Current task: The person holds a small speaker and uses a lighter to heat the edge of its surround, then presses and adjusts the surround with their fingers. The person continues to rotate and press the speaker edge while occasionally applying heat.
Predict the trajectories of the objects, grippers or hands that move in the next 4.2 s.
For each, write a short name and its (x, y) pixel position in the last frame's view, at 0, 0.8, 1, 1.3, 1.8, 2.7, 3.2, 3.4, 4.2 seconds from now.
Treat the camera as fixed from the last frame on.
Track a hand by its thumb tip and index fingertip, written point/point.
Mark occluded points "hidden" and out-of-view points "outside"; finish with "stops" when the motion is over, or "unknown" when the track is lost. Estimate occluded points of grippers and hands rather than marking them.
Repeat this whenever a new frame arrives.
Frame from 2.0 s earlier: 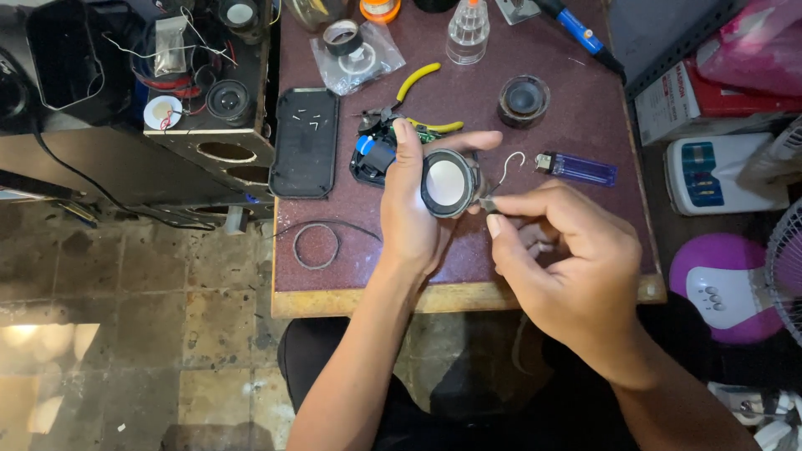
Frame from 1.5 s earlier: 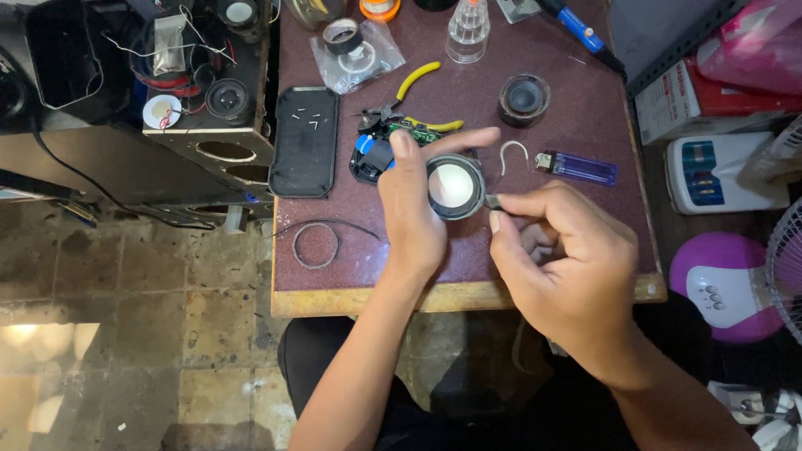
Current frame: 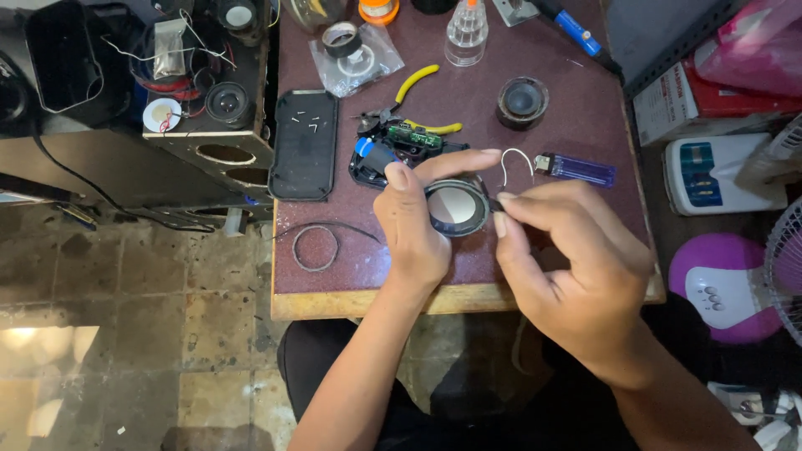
small round speaker with silver cone: (455, 207) (462, 214) (465, 215) (471, 215) (469, 217) (484, 152) (493, 154) (493, 155) (478, 149)
slim metal utility knife: (504, 213) (531, 246) (533, 248) (540, 242) (512, 216) (535, 172) hidden hidden hidden
left hand: (391, 169)/(487, 163) (397, 188)/(503, 174) (402, 187)/(505, 173) (418, 184)/(512, 174) (421, 173)/(513, 180) (453, 155)/(499, 114) (465, 171)/(501, 113) (468, 171)/(501, 115) (477, 161)/(472, 107)
right hand: (508, 211)/(508, 201) (514, 210)/(509, 210) (515, 209)/(511, 208) (517, 210)/(512, 203) (516, 220)/(511, 216) (545, 174)/(533, 166) (524, 190)/(514, 175) (524, 190)/(515, 174) (511, 179)/(506, 176)

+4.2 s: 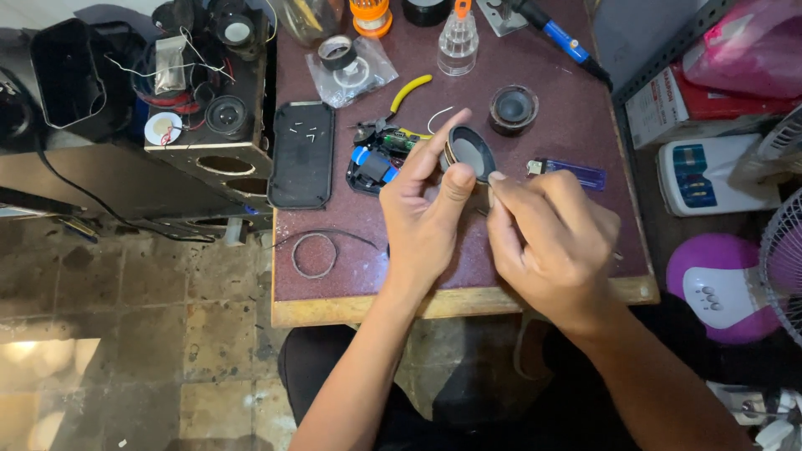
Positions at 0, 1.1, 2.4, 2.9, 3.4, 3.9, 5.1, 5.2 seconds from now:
small round speaker with silver cone: (469, 155) (467, 156) (456, 153) (482, 163) (480, 166) stops
left hand: (468, 167)/(463, 115) (472, 162)/(459, 116) (424, 158)/(463, 111) (468, 169)/(491, 122) (479, 177)/(501, 133) (477, 170)/(500, 134) (468, 170)/(500, 133) (469, 169)/(500, 133)
right hand: (502, 184)/(496, 181) (504, 182)/(499, 179) (483, 208)/(480, 208) (497, 194)/(500, 196) stops

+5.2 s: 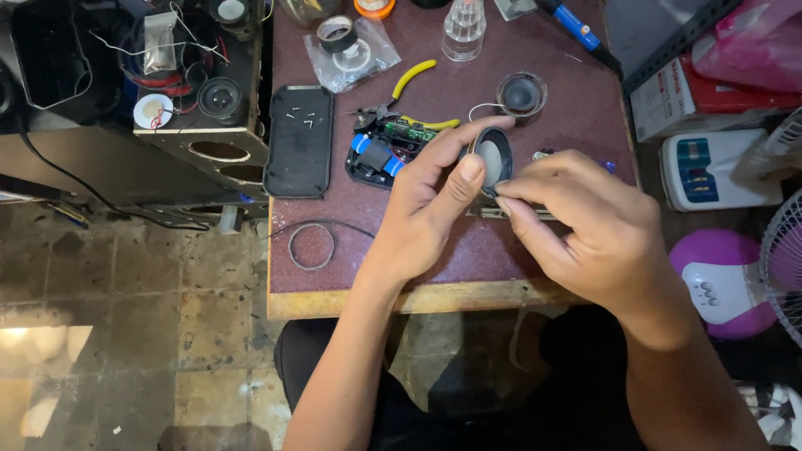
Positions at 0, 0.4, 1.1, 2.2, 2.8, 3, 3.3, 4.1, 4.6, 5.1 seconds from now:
small round speaker with silver cone: (491, 162) (491, 160) (490, 163) (483, 145) (498, 153) (504, 154) (522, 144) (473, 209) (465, 219) (466, 222)
left hand: (478, 161)/(509, 122) (482, 163)/(511, 127) (475, 163)/(506, 126) (454, 158)/(483, 95) (518, 185)/(482, 95) (529, 195)/(484, 93) (421, 135)/(420, 113) (434, 149)/(503, 179) (453, 165)/(481, 201) (457, 161)/(485, 203)
right hand: (505, 192)/(505, 185) (505, 192)/(505, 186) (504, 195)/(502, 184) (523, 172)/(532, 155) (534, 158)/(526, 137) (542, 149)/(537, 135) (556, 137)/(553, 124) (510, 189)/(507, 185) (498, 200)/(502, 202) (501, 200)/(504, 209)

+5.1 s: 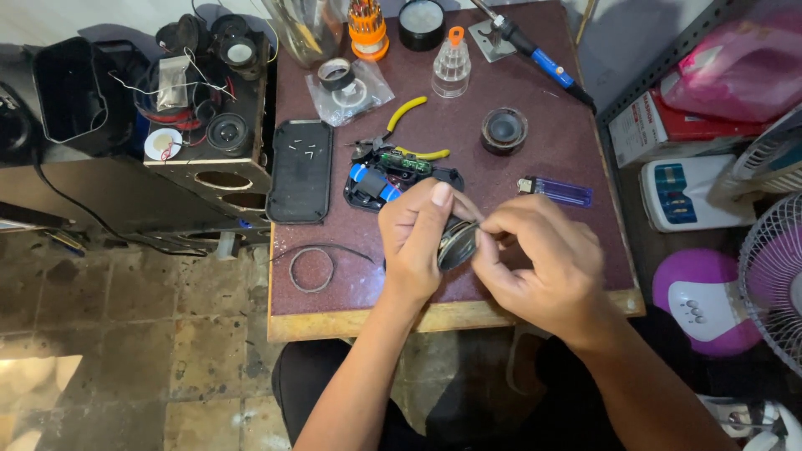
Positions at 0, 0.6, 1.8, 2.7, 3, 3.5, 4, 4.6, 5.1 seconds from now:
left hand: (446, 189)/(473, 226) (432, 180)/(468, 216) (436, 180)/(467, 214) (435, 174)/(471, 214) (438, 175)/(473, 217) (451, 174)/(480, 219) (441, 171)/(472, 209) (447, 176)/(473, 217) (448, 175)/(474, 215)
right hand: (486, 223)/(489, 231) (477, 220)/(477, 228) (479, 216)/(477, 229) (478, 208)/(475, 223) (477, 215)/(477, 228) (483, 216)/(481, 229) (475, 217)/(475, 228) (479, 221)/(481, 230) (481, 217)/(481, 229)

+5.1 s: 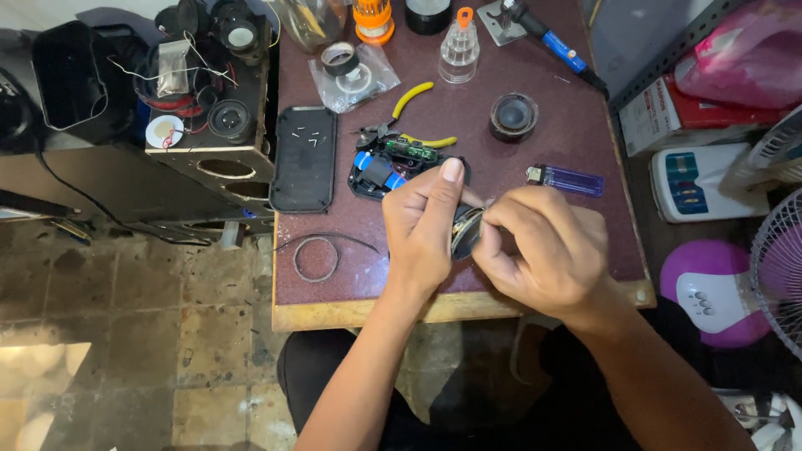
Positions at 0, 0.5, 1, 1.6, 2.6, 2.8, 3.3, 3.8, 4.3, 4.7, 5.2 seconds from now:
small round speaker with silver cone: (465, 232) (460, 228) (461, 230) (463, 234) (454, 225) (449, 221) (454, 218) (466, 225) stops
left hand: (456, 162)/(482, 204) (450, 159)/(479, 204) (458, 158)/(483, 201) (461, 169)/(471, 207) (444, 159)/(456, 196) (454, 160)/(465, 204) (450, 151)/(465, 203) (470, 163)/(453, 203) (442, 174)/(473, 199) (443, 182)/(468, 203) (446, 184)/(466, 208)
right hand: (491, 205)/(490, 218) (484, 208)/(483, 218) (486, 206)/(486, 218) (481, 209)/(482, 223) (480, 203)/(478, 208) (503, 194)/(493, 190) (498, 198)/(494, 194) (474, 216)/(481, 182) (497, 219)/(499, 214) (486, 234)/(488, 239) (481, 236)/(481, 247)

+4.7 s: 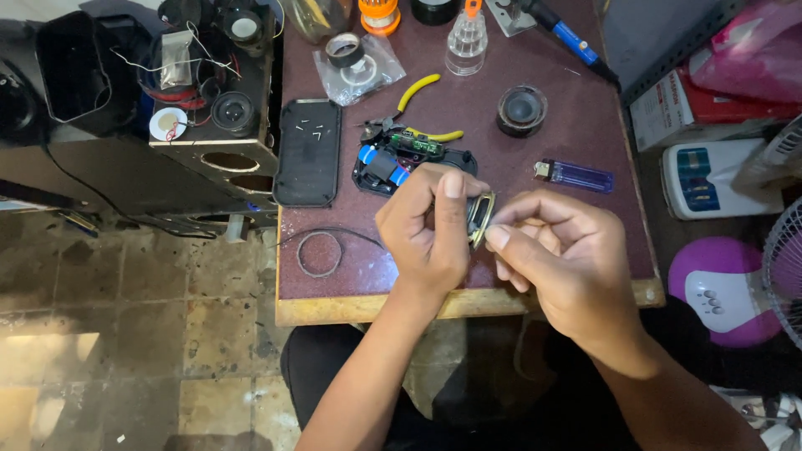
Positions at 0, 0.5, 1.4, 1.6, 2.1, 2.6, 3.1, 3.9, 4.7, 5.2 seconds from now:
left hand: (449, 177)/(475, 198) (453, 178)/(473, 204) (454, 172)/(472, 208) (454, 172)/(471, 207) (452, 172)/(474, 202) (435, 160)/(457, 196) (439, 159)/(449, 199) (441, 160)/(450, 204) (441, 159)/(457, 198) (441, 157)/(454, 199)
right hand: (493, 230)/(495, 236) (488, 232)/(487, 243) (484, 230)/(483, 239) (485, 230)/(483, 237) (483, 228)/(480, 236) (484, 227)/(507, 157) (476, 226)/(470, 174) (475, 229)/(466, 181) (485, 221)/(473, 175) (477, 220)/(467, 179)

